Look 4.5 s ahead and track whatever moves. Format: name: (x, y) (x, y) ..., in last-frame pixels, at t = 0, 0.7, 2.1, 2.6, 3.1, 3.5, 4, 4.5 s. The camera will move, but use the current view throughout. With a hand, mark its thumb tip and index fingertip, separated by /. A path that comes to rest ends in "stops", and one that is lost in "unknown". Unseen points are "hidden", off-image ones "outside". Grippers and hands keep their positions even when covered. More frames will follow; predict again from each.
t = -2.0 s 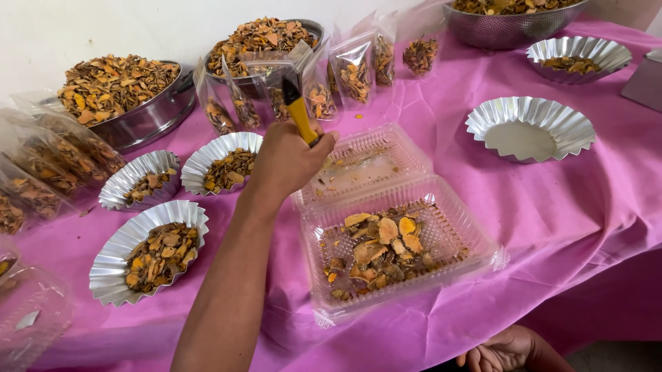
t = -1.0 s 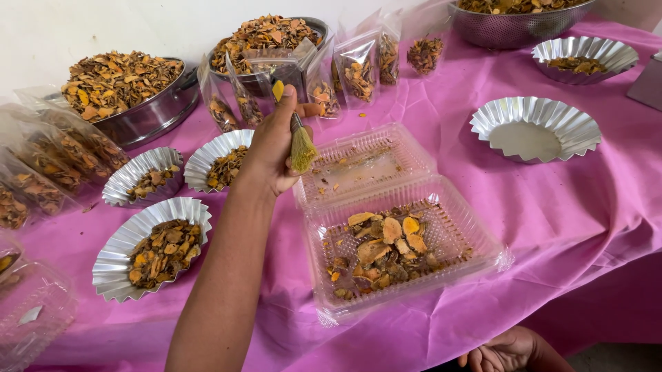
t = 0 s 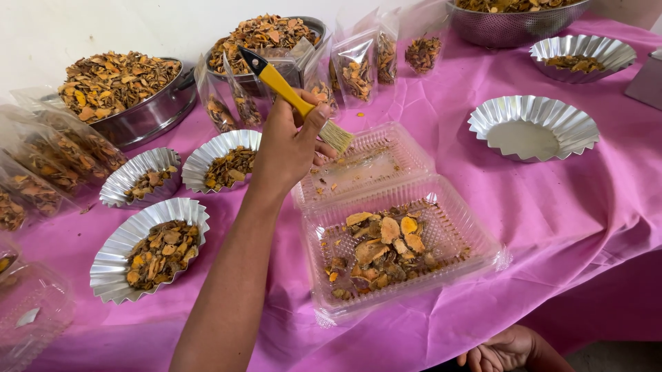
yellow-handled paintbrush: (294, 99) (302, 129) (298, 118) (309, 125) (310, 126) (321, 130) (326, 129) (321, 127)
left hand: (329, 105)/(318, 108) (326, 137)/(324, 131) (320, 132)/(323, 132) (329, 136)/(331, 134) (326, 136)/(331, 136) (334, 141)/(337, 138) (340, 141)/(341, 144) (342, 139)/(340, 143)
right hand: (479, 339)/(460, 363) (479, 337)/(459, 361) (480, 337)/(459, 361) (472, 329)/(457, 355) (478, 327)/(467, 361) (478, 326)/(457, 348) (478, 329)/(458, 351) (548, 364)/(550, 360)

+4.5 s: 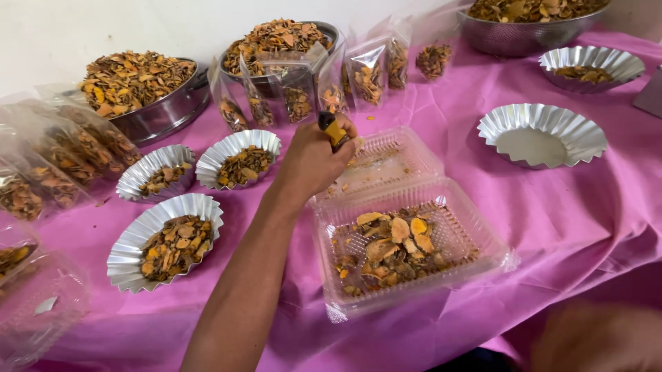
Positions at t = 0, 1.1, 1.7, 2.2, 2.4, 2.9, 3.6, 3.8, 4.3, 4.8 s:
yellow-handled paintbrush: (336, 133) (316, 138) (318, 129) (293, 115) (289, 113) (287, 113) (310, 120) (310, 121) (350, 121) (353, 118)
pale oval dried turmeric slice: (399, 229) (390, 156) (383, 131) (372, 123) (370, 115) (366, 111) (374, 117) (372, 116) hidden hidden
left hand: (356, 146)/(354, 149) (351, 126)/(354, 129) (347, 120)/(357, 131) (315, 98)/(341, 110) (309, 94)/(338, 106) (306, 93)/(336, 104) (329, 103)/(344, 109) (329, 109)/(339, 111) (342, 137)/(341, 130) (340, 144)/(337, 133)
right hand: outside (403, 153)/(402, 158) (385, 133)/(375, 120) (372, 132)/(366, 109) (373, 123)/(365, 100) (372, 117)/(366, 93) (368, 127)/(369, 103) (368, 131)/(369, 105) (375, 115)/(373, 86) (368, 130)/(365, 102)

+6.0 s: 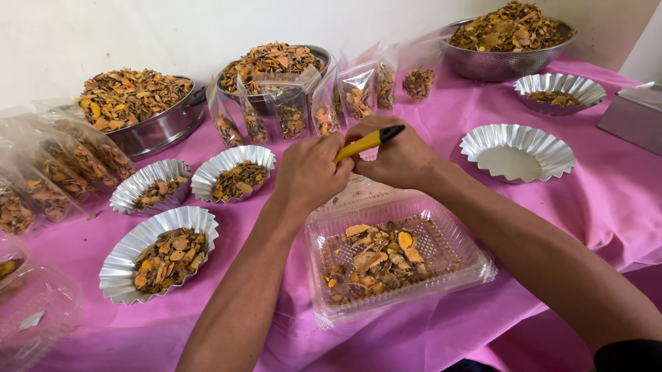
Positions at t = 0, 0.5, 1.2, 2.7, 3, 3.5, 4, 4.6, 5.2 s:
yellow-handled paintbrush: (352, 149) (350, 143) (358, 152) (341, 137) (343, 139) (331, 135) (323, 129) (302, 125) (297, 133)
left hand: (348, 156)/(338, 155) (345, 153)/(340, 151) (348, 162)/(339, 158) (343, 150)/(338, 148) (342, 148)/(340, 144) (346, 145)/(349, 148) (337, 139)/(343, 146) (316, 117)/(327, 141) (332, 119)/(332, 119)
right hand: (344, 162)/(347, 149) (346, 158)/(344, 141) (355, 164)/(354, 150) (347, 154)/(347, 144) (351, 152)/(345, 146) (350, 150)/(346, 128) (353, 148)/(339, 131) (365, 141)/(346, 114) (362, 141)/(348, 107)

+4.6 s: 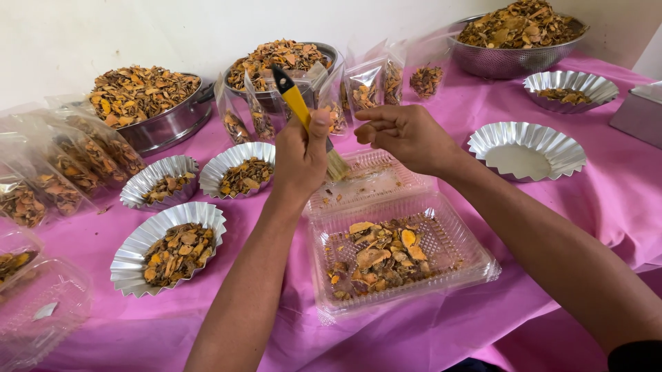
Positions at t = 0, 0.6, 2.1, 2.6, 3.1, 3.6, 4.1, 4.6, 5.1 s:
yellow-handled paintbrush: (308, 122) (303, 130) (295, 125) (287, 133) (301, 137) (309, 141) (304, 140) (315, 143) (309, 141)
pale oval dried turmeric slice: (365, 135) (363, 144) (369, 118) (368, 117) (368, 121) (368, 119) (369, 118) (370, 124) (371, 116)
left hand: (323, 114)/(333, 138) (339, 116)/(339, 116) (326, 112)/(333, 119) (320, 116)/(327, 113) (333, 128)/(340, 127) (336, 133)/(344, 136) (340, 124)/(347, 119) (345, 131)/(353, 133) (342, 128)/(349, 120)
right hand: (371, 138)/(353, 111) (369, 139)/(355, 105) (375, 123)/(369, 100) (371, 124)/(365, 106) (371, 126)/(365, 108) (371, 126)/(364, 112) (374, 121)/(368, 107) stops

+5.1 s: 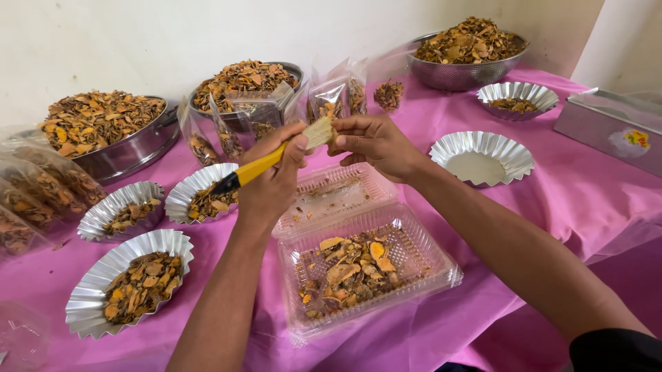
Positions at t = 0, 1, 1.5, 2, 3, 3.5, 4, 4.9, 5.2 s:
yellow-handled paintbrush: (271, 160) (275, 163) (273, 158) (264, 158) (269, 158) (289, 161) (278, 158) stops
left hand: (302, 146)/(309, 139) (305, 147)/(315, 143) (302, 146)/(312, 151) (297, 142)/(306, 142) (301, 145)/(311, 144) (311, 151)/(320, 157) (304, 149)/(314, 154) (304, 141)/(312, 142) (306, 143)/(313, 143)
right hand: (338, 140)/(329, 125) (337, 138)/(330, 120) (332, 160)/(325, 121) (334, 146)/(331, 123) (336, 142)/(330, 127) (339, 138)/(333, 121) (341, 140)/(336, 121) (443, 147)/(450, 144) (381, 163)/(377, 154)

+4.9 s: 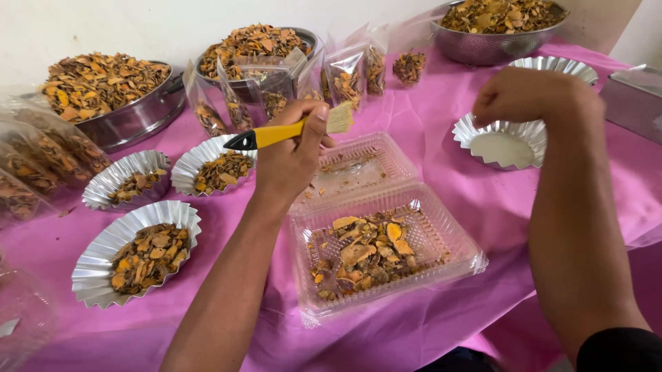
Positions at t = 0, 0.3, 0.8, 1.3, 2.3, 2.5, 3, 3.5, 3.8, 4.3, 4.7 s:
yellow-handled paintbrush: (289, 131) (291, 132) (292, 133) (294, 133) (317, 139) (313, 144) (311, 137) (315, 135) (307, 130) (282, 128) (275, 119)
bright orange dried turmeric slice: (394, 231) (394, 231) (394, 231) (391, 224) (357, 126) (358, 123) (350, 116) (348, 117) (349, 119) (342, 136) (335, 145)
left hand: (325, 111)/(332, 113) (326, 113)/(333, 114) (326, 112)/(335, 116) (326, 113)/(336, 119) (337, 133)/(338, 138) (341, 126)/(343, 125) (341, 123)/(348, 125) (338, 122)/(346, 120) (329, 119)/(337, 122) (315, 112)/(325, 118) (307, 109)/(316, 128)
right hand: (472, 125)/(481, 121) (404, 139)/(399, 129) (400, 224)/(383, 222) (393, 215)/(390, 215) (372, 123)/(370, 126) (371, 124)/(369, 126) (365, 122)/(365, 123) (365, 115)/(366, 120) (366, 117)/(365, 119) (359, 142)/(359, 139) (351, 151)/(361, 155)

